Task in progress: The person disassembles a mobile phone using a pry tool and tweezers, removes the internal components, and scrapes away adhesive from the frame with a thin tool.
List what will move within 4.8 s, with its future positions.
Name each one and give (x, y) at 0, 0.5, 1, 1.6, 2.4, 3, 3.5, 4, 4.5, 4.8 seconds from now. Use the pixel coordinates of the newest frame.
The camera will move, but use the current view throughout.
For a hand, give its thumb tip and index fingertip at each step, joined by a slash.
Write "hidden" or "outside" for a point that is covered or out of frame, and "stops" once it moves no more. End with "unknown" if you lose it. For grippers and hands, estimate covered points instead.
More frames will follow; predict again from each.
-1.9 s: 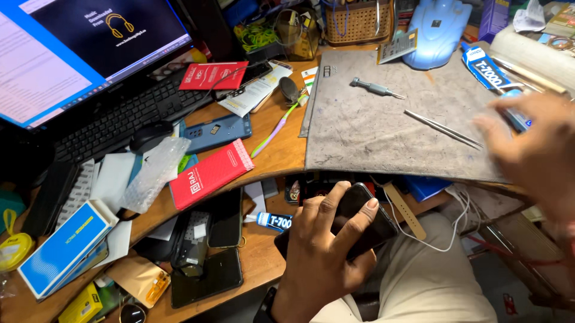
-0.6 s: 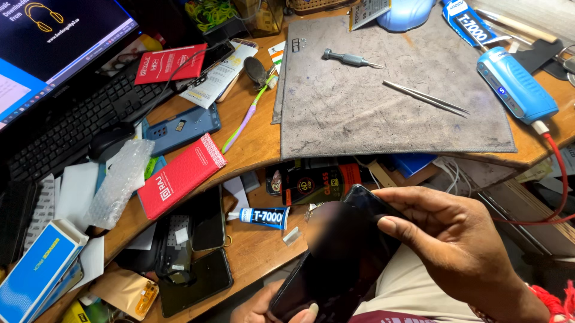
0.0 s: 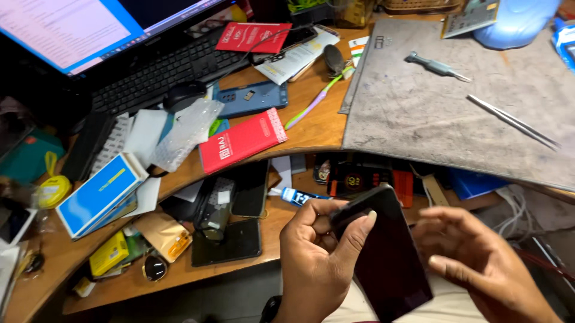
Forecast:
black smartphone: (385, 253) (392, 236) (400, 240) (398, 232) (406, 228) (406, 255) (359, 169) (369, 165) (393, 212) (402, 219)
left hand: (366, 223)/(353, 211) (372, 218)/(373, 216) (376, 223)/(382, 218) (376, 212)/(383, 212) (396, 211)/(390, 202) (389, 207)/(383, 196) (324, 121)/(319, 122) (331, 131)/(324, 120) (388, 196)/(367, 159) (397, 204)/(371, 160)
right hand: (433, 262)/(422, 220) (419, 228)/(404, 208) (442, 224)/(404, 220) (433, 219)/(405, 217) (436, 200)/(410, 201) (420, 195)/(403, 187) (437, 204)/(399, 189) (405, 218)/(401, 184) (425, 221)/(407, 186) (411, 220)/(400, 201)

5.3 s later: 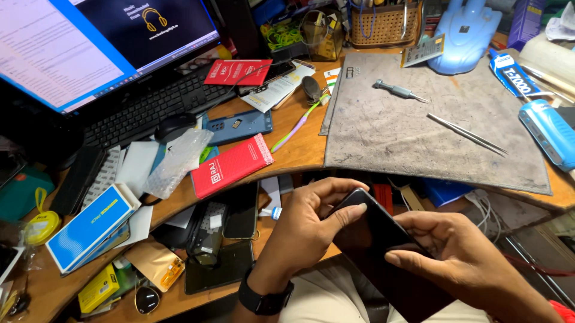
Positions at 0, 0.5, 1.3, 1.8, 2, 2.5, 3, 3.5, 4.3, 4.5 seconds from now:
black smartphone: (388, 254) (391, 255) (387, 308) (396, 295) (396, 297) (397, 299) (396, 300) (392, 300) (394, 305) (394, 305)
left hand: (360, 209)/(364, 189) (358, 211)/(358, 195) (378, 262)/(356, 231) (433, 308)/(374, 248) (429, 304)/(380, 251) (438, 312)/(388, 258) (425, 316)/(388, 262) (424, 317)/(382, 264) (430, 322)/(384, 269) (424, 315)/(384, 268)
right hand: (391, 260)/(380, 236) (403, 251)/(395, 228) (394, 263)/(393, 267) (409, 279)/(411, 277) (414, 289)/(415, 285) (414, 292)/(413, 286) (418, 293)/(415, 284) (412, 292)/(411, 290) (419, 308)/(413, 292) (413, 309)/(414, 295)

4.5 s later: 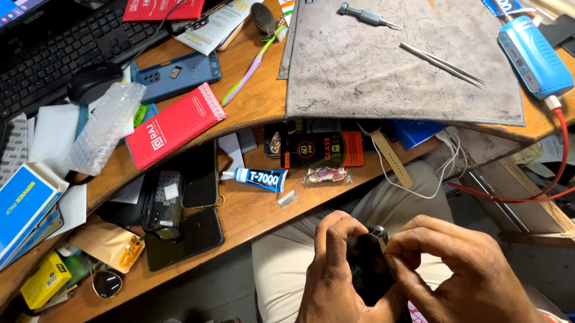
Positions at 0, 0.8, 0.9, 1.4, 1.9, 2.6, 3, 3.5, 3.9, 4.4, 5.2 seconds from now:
black smartphone: (372, 267) (372, 274) (371, 273) (359, 265) (353, 284) (365, 292) (363, 288) (363, 285) (363, 281) (363, 280) (399, 78)
left hand: (403, 275)/(361, 230) (405, 283)/(363, 235) (404, 288)/(360, 236) (389, 303)/(345, 233) outside/(333, 249) outside/(337, 243) outside/(329, 244) outside/(331, 244) outside/(331, 241) (353, 309)/(326, 242) (368, 91)/outside
right hand: (392, 268)/(393, 254) (395, 274)/(396, 260) (400, 277)/(395, 258) (384, 285)/(370, 219) (371, 305)/(336, 258) (385, 305)/(347, 261) (406, 301)/(359, 257) (428, 304)/(371, 260) (419, 291)/(369, 253) (390, 306)/(372, 247) (417, 98)/outside

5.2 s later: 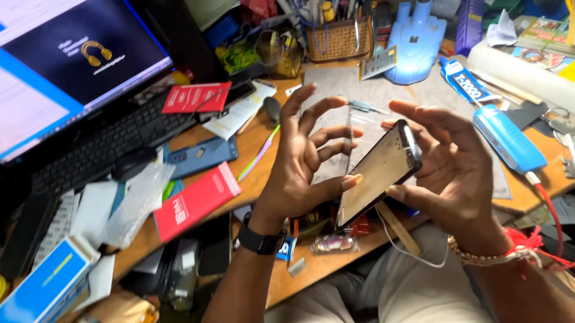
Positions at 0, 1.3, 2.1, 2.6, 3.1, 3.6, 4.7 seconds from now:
black smartphone: (377, 175) (394, 174) (391, 237) (395, 240) (416, 245) (394, 236) (381, 227)
left hand: (355, 183)/(311, 87) (402, 196)/(356, 103) (423, 244)/(367, 183) (433, 252)/(379, 192) (451, 264)/(391, 195) (410, 225)/(355, 171) (407, 249)/(339, 166)
right hand: (393, 190)/(421, 112) (410, 181)/(409, 123) (414, 230)/(417, 208) (427, 232)/(428, 214) (435, 243)/(441, 225) (455, 219)/(442, 184) (415, 301)/(388, 222)

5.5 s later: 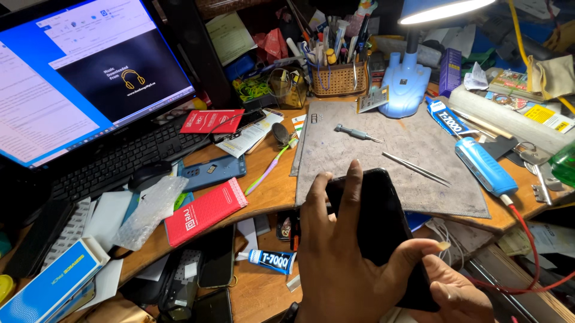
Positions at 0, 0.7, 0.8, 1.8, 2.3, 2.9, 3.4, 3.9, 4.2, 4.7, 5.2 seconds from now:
black smartphone: (385, 229) (369, 191) (364, 178) (350, 159) (351, 167) (372, 197) (379, 212) (389, 278) (391, 285) outside (360, 202)
left hand: (436, 245)/(352, 165) (367, 170)/(335, 148) (359, 158)/(329, 141) (315, 135)/(313, 133) (319, 146)/(314, 130) (336, 181)/(325, 162) (334, 183)/(331, 180) (343, 237)/(339, 242) (346, 246)/(342, 249) (375, 312)/(345, 299) (328, 152)/(316, 176)
right hand: (441, 284)/(397, 251) (402, 201)/(368, 192) (397, 182)/(365, 180) (378, 149)/(353, 159) (386, 164)/(354, 171) (413, 205)/(376, 203) (420, 219)/(384, 218) (430, 286)/(394, 282) (432, 293)/(397, 288) outside (391, 209)/(363, 202)

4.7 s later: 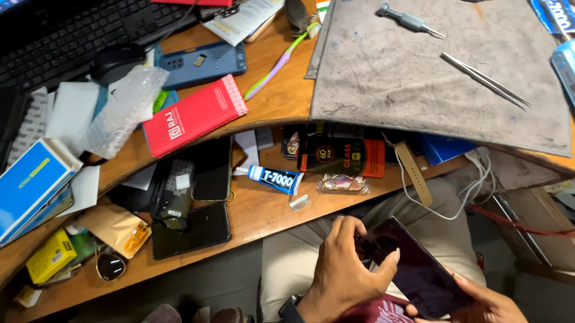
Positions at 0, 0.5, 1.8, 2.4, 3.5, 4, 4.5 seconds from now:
black smartphone: (415, 269) (408, 124) (383, 81) (383, 76) (372, 68) (370, 65) (374, 67)
small metal razor blade: (299, 202) hidden hidden hidden (365, 37) (358, 31) (370, 34)
left hand: (396, 253)/(362, 233) (380, 40)/(351, 80) (345, 31)/(337, 54) (355, 55)/(343, 48) (357, 85)/(333, 51) (360, 76)/(334, 52) (351, 69)/(333, 57)
right hand: (460, 281)/(423, 271) (449, 137)/(407, 123) (304, 219)/(299, 208) (318, 184)/(312, 176) (373, 52)/(370, 47) (368, 53)/(367, 44) (379, 48)/(378, 46)

